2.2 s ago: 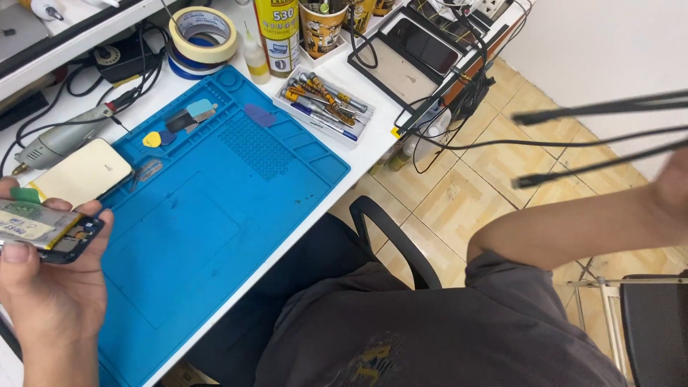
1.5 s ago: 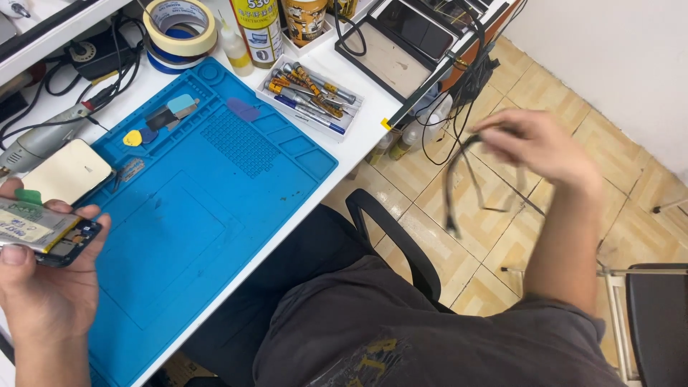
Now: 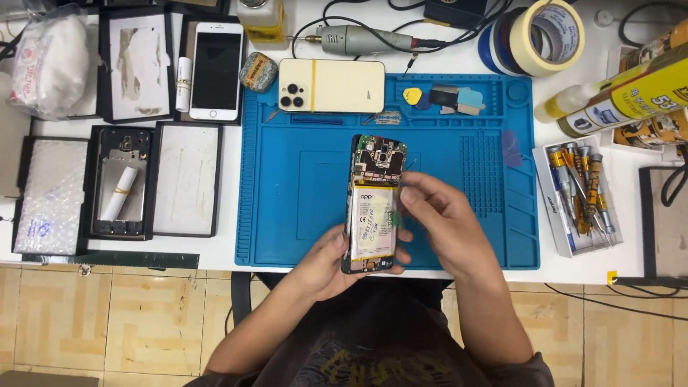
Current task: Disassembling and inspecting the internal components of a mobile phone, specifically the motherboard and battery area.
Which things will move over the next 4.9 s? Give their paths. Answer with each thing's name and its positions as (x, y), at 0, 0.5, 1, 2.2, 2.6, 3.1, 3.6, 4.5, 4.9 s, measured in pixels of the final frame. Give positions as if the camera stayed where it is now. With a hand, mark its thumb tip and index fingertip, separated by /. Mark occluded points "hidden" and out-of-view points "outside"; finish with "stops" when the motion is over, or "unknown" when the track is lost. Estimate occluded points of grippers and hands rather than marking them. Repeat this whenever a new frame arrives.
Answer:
opened black smartphone: (374, 204) (369, 191) (366, 189) (365, 187) (365, 187) (366, 187) (365, 183) (365, 172) (364, 162)
white OPPO battery: (374, 221) (372, 207) (368, 202) (366, 198) (365, 198) (367, 194) (440, 174) (418, 144) (418, 144)
green and black phone motherboard: (380, 159) (365, 157) (366, 154) (366, 154) (365, 154) (366, 153) (365, 150) (364, 142) (365, 136)
left hand: (342, 232)/(394, 221) (356, 220)/(369, 202) (378, 241)/(337, 168) (377, 231)/(339, 173) (371, 245)/(338, 180) (373, 246)/(338, 180) (370, 246)/(339, 180) (358, 163)/(348, 123) (357, 155)/(348, 121)
right hand: (406, 193)/(391, 174) (395, 180)/(385, 163) (390, 176)/(393, 169) (388, 179)/(392, 168) (381, 203)/(382, 186) (395, 193)/(400, 192) (445, 178)/(476, 139) (386, 142)/(381, 125) (384, 137)/(380, 123)

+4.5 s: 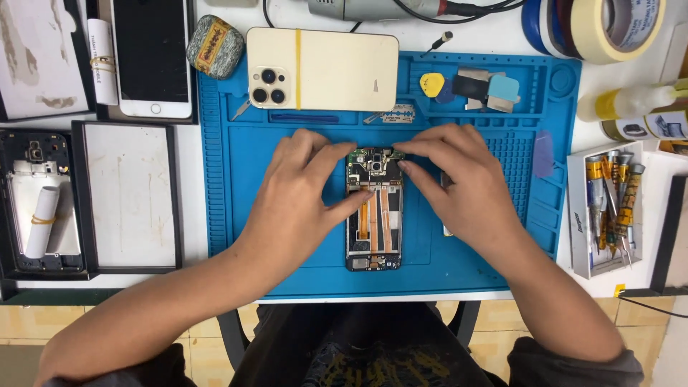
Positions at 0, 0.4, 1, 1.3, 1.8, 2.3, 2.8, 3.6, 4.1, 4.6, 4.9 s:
opened black smartphone: (374, 209) (374, 195) (373, 193) (373, 194) (374, 196) (376, 197) (375, 197) (373, 208) (372, 212) (374, 219) (380, 218)
green and black phone motherboard: (374, 167) (374, 157) (371, 154) (372, 156) (373, 159) (374, 160) (374, 160) (371, 168) (370, 170) (372, 180) (386, 184)
left hand: (365, 195)/(353, 142) (364, 182)/(352, 137) (362, 179)/(353, 136) (362, 179)/(356, 134) (364, 179)/(357, 139) (366, 181)/(359, 145) (363, 180)/(358, 144) (366, 188)/(355, 147) (367, 215)/(350, 151) (374, 221)/(350, 161) (376, 214)/(358, 162)
right hand: (403, 167)/(398, 143) (400, 157)/(395, 138) (398, 158)/(394, 136) (398, 158)/(395, 136) (398, 160)/(398, 141) (399, 162)/(399, 145) (399, 161)/(397, 144) (390, 174)/(395, 149) (388, 181)/(390, 145) (392, 191)/(389, 159) (410, 196)/(421, 162)

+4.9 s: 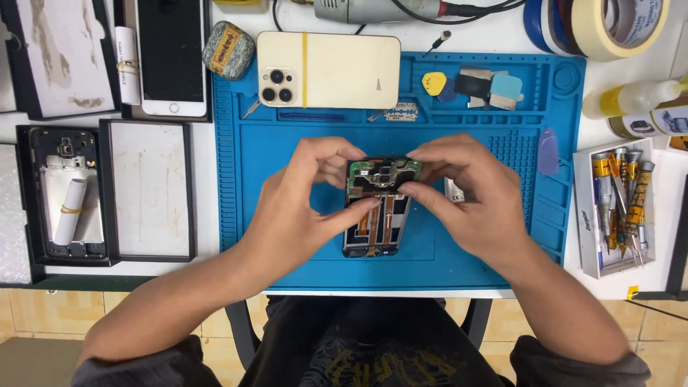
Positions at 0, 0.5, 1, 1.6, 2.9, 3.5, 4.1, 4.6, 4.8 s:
opened black smartphone: (377, 209) (381, 209) (389, 214) (408, 269) (408, 247) (412, 251) (414, 258) (412, 246) (408, 235)
green and black phone motherboard: (383, 176) (386, 177) (395, 202) (404, 296) (400, 279) (402, 280) (406, 284) (403, 277) (402, 271)
left hand: (374, 206)/(355, 154) (373, 202)/(363, 159) (375, 217)/(363, 193) (369, 287)/(372, 281) (375, 266)/(380, 254) (377, 270)/(382, 252) (382, 269)/(379, 268) (379, 267)/(385, 246) (372, 255)/(379, 241)
right hand: (407, 189)/(417, 155) (418, 189)/(430, 159) (432, 210)/(443, 191) (457, 298)/(432, 259) (456, 286)/(438, 266) (460, 294)/(442, 268) (459, 295)/(440, 272) (456, 287)/(438, 268) (452, 276)/(436, 260)

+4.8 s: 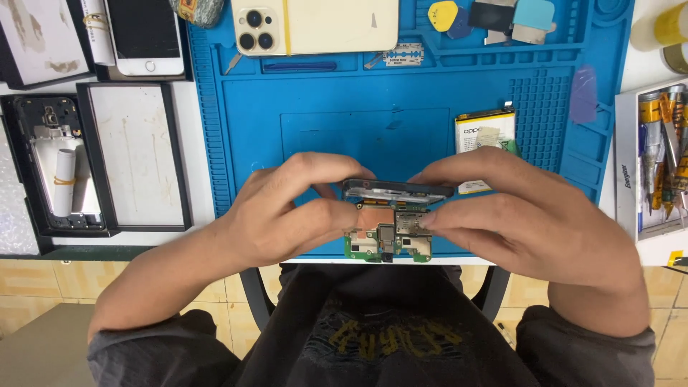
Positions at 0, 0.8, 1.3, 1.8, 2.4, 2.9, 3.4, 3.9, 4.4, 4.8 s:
opened black smartphone: (396, 193) (373, 183) (370, 176) (367, 187) (368, 198) (370, 192) (370, 173) (369, 174) (381, 179) (377, 186)
green and black phone motherboard: (388, 234) (378, 152) (375, 138) (371, 152) (373, 172) (378, 165) (376, 139) (373, 140) (383, 149) (380, 154)
left hand: (355, 218)/(361, 201) (360, 184)/(321, 122) (354, 174)/(334, 116) (352, 182)/(321, 137) (352, 185)/(349, 174) (349, 175)/(347, 169) outside (359, 176)/(344, 115) (372, 176)/(358, 131) (368, 183)/(361, 138)
right hand: (447, 240)/(426, 221) (420, 163)/(429, 134) (411, 146)/(431, 107) (410, 158)/(428, 121) (410, 186)/(426, 151) (413, 176)/(428, 141) (414, 152)/(435, 118) (412, 150)/(431, 119) (528, 112)/(544, 91) (432, 152)/(437, 137)

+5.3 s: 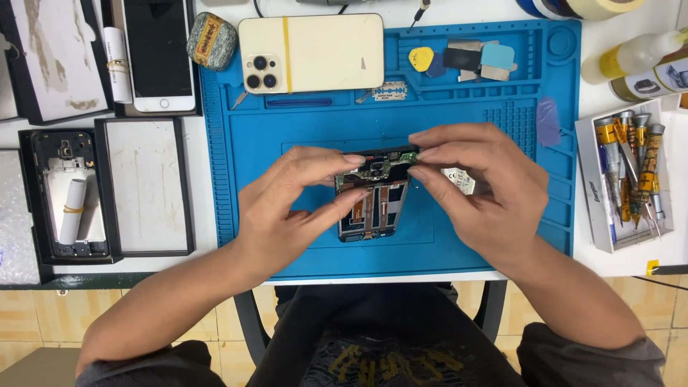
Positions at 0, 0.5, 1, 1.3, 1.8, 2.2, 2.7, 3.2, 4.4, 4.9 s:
opened black smartphone: (373, 197) (374, 193) (369, 195) (364, 197) (365, 198) (366, 191) (361, 189) (373, 207) (381, 224) (376, 223)
left hand: (366, 195)/(355, 161) (365, 197)/(355, 165) (352, 197)/(351, 144) (335, 179)/(349, 161) (336, 186)/(344, 164) (341, 184)/(346, 142) (338, 174)/(342, 136) (345, 175)/(355, 138) (325, 174)/(353, 149) (323, 181)/(348, 151)
right hand: (414, 169)/(426, 154) (409, 179)/(424, 160) (410, 179)/(427, 167) (402, 185)/(423, 173) (402, 184)/(406, 152) (408, 168)/(408, 142) (397, 168)/(394, 139) (431, 162)/(403, 140) (420, 169)/(407, 147) (419, 172)/(409, 151)

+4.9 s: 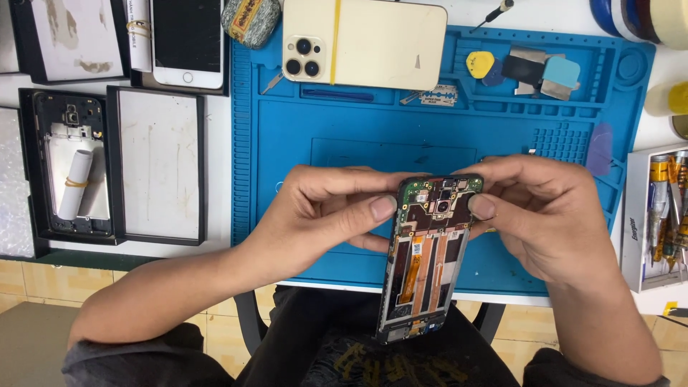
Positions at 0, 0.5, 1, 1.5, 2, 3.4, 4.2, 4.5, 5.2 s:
opened black smartphone: (427, 256) (424, 253) (431, 259) (421, 204) (418, 221) (402, 216) (385, 221) (384, 219) (395, 218)
green and black phone motherboard: (439, 204) (433, 200) (425, 189) (431, 162) (429, 177) (434, 185) (457, 188) (454, 185) (444, 178)
left hand: (384, 210)/(413, 178) (396, 222)/(414, 177) (396, 199)/(417, 163) (402, 194)/(402, 134) (396, 211)/(395, 158) (382, 209)/(386, 124) (375, 223)/(382, 128) (376, 223)/(384, 129) (382, 227)/(392, 138)
right hand: (474, 200)/(464, 175) (468, 205)/(462, 176) (463, 188)/(444, 169) (466, 171)/(458, 134) (462, 189)/(496, 153) (459, 182)/(477, 174) (474, 185)/(500, 170) (470, 182)/(497, 166) (458, 178)/(486, 155)

